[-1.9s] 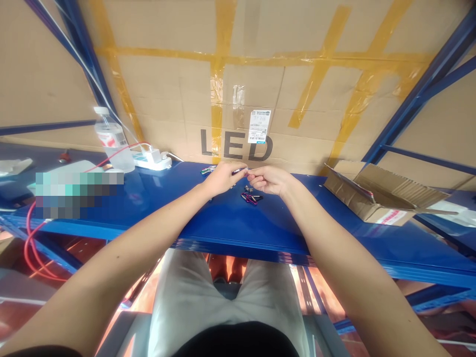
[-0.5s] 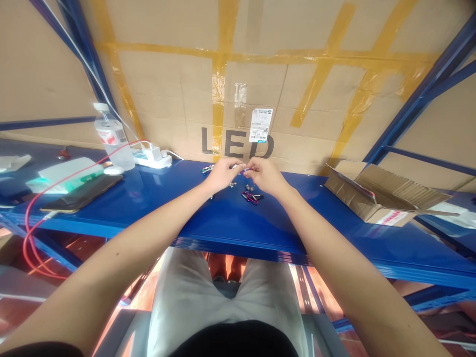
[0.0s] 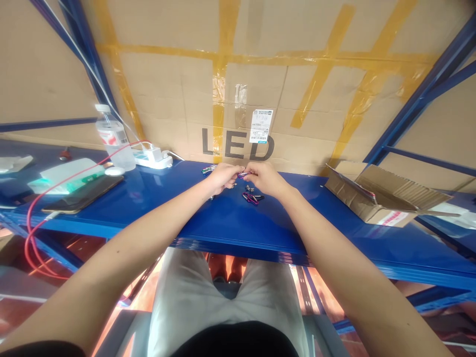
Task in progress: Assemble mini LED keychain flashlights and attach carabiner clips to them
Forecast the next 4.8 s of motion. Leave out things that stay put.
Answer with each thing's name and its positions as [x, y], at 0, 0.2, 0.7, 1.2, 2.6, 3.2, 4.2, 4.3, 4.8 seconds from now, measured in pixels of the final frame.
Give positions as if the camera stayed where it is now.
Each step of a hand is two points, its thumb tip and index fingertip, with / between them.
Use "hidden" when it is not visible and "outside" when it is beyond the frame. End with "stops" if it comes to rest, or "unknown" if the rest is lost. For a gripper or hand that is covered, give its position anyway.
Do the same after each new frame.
purple mini flashlight: [237, 174] [237, 174] hidden hidden [233, 175] [238, 176] [241, 176] [240, 174] [221, 162]
purple carabiner clip: [243, 175] [242, 175] [258, 181] [259, 187] hidden hidden hidden hidden hidden
left hand: [246, 168]/[238, 173] [245, 169]/[237, 172] [244, 174]/[241, 177] [256, 175]/[252, 181] [237, 165]/[242, 165] [239, 180]/[239, 179] [227, 174]/[231, 175] [231, 173]/[233, 172] [225, 158]/[222, 156]
right hand: [245, 177]/[247, 179] [244, 177]/[244, 180] [260, 183]/[261, 183] [259, 189]/[263, 189] [247, 185]/[248, 186] [243, 177]/[240, 179] [242, 179]/[242, 178] [244, 174]/[245, 173] [236, 173]/[235, 175]

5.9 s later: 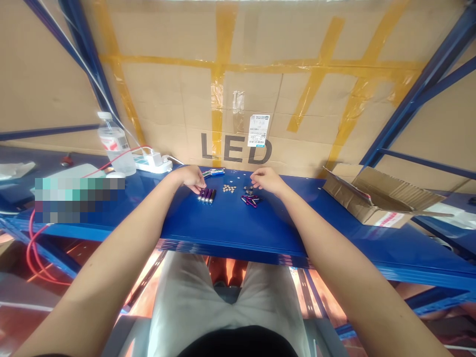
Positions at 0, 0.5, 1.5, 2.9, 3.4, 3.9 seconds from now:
blue mini flashlight: [216, 173] [217, 171] [239, 167] [245, 174] stops
left hand: [207, 192]/[205, 186] [213, 172]/[216, 170] [238, 163]/[234, 161] [242, 175]/[242, 182] stops
right hand: [251, 180]/[251, 179] [255, 179]/[253, 180] [244, 173]/[244, 179] [243, 182]/[250, 186] stops

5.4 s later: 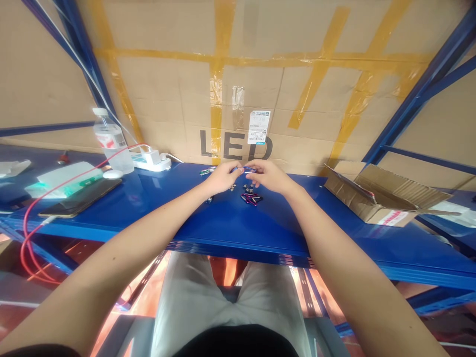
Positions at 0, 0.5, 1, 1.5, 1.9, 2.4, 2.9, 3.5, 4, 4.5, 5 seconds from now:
blue mini flashlight: [242, 169] [238, 169] [237, 168] hidden hidden hidden hidden hidden hidden [233, 175] [239, 175]
blue carabiner clip: [249, 171] [247, 171] [246, 171] [246, 167] [245, 171] [246, 175] [261, 180] [259, 193] hidden hidden hidden
left hand: [244, 168]/[240, 176] [243, 168]/[241, 175] [243, 168]/[241, 175] [246, 163]/[239, 172] [247, 166]/[239, 175] [250, 166]/[241, 176] [246, 173]/[246, 178] [248, 171]/[247, 177] [250, 171]/[248, 177] [243, 166]/[246, 172] [241, 172]/[241, 166]
right hand: [246, 175]/[244, 170] [247, 175]/[249, 181] [246, 169]/[244, 171] [247, 164]/[248, 164] [248, 169]/[250, 172] [247, 174]/[249, 175] [263, 182]/[264, 179] [266, 196]/[266, 195] [252, 181]/[254, 177] [256, 177]/[256, 175] [253, 178]/[254, 180]

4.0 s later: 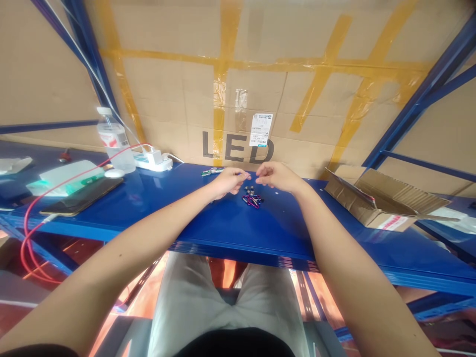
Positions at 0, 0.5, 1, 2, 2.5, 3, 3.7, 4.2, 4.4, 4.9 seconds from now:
blue mini flashlight: hidden [235, 176] [241, 177] [236, 177] [238, 179] [237, 180] [245, 177] [227, 174] [208, 172] [195, 191]
left hand: [252, 173]/[250, 179] [245, 168]/[248, 174] [243, 174]/[243, 167] [234, 174]/[233, 175] [234, 183]/[236, 178] [230, 182]/[234, 183] [223, 171]/[231, 171] [225, 170]/[227, 168] [210, 172]/[210, 166] [198, 189]/[196, 186]
right hand: [254, 183]/[256, 179] [258, 179]/[257, 178] [255, 180]/[255, 182] [239, 180]/[241, 177] [240, 183]/[242, 180] [240, 178]/[239, 177] [250, 177]/[249, 177] [232, 178]/[230, 180] [239, 175]/[237, 178] [252, 176]/[249, 178]

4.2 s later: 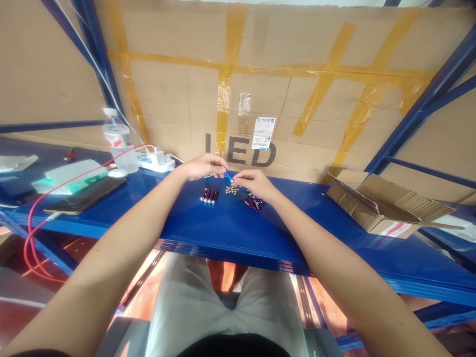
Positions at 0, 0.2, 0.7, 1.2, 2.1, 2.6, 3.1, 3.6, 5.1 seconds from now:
blue mini flashlight: [229, 177] [211, 173] [199, 193] [201, 190] stops
silver mini flashlight: hidden hidden [211, 174] [211, 174] [213, 172] [212, 170] [255, 162] [247, 176] [247, 173]
left hand: [227, 173]/[230, 171] [212, 174]/[213, 168] [200, 190]/[198, 187] [201, 181]/[203, 180] [213, 181]/[210, 179] [212, 161]/[209, 163] [245, 175]/[244, 176] [243, 173]/[244, 175] [242, 172]/[245, 174]
right hand: [234, 181]/[232, 182] [241, 178]/[239, 180] [254, 179]/[251, 181] [256, 181]/[253, 182] [256, 181]/[252, 183] [255, 178]/[253, 179] [246, 165]/[242, 166] [242, 182]/[246, 183] [248, 175]/[249, 181]

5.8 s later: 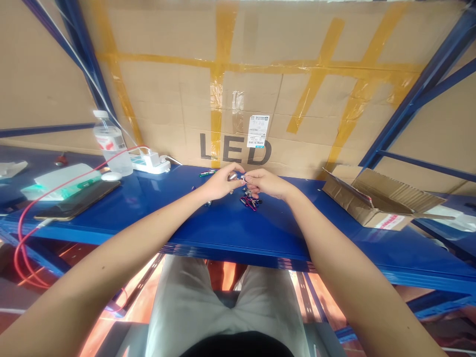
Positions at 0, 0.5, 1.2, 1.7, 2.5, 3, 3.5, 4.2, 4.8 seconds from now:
silver mini flashlight: [239, 176] [237, 175] [234, 175] [234, 175] [235, 175] [232, 173] [232, 173] [232, 173] [228, 177]
silver carabiner clip: [246, 181] [245, 177] [244, 177] [244, 184] [240, 180] [238, 181] [252, 190] [249, 197] [249, 197]
left hand: [246, 181]/[244, 176] [244, 178]/[242, 182] [241, 176]/[239, 179] [243, 176]/[241, 180] [246, 173]/[238, 178] [245, 178]/[238, 180] [235, 163]/[227, 170] [245, 170]/[235, 179] [233, 168]/[238, 173]
right hand: [240, 180]/[250, 186] [243, 177]/[248, 175] [245, 176]/[249, 176] [245, 181]/[247, 182] [246, 178]/[246, 181] [236, 179]/[245, 179] [254, 191]/[259, 186] [239, 179]/[242, 178] [257, 185]/[259, 183]

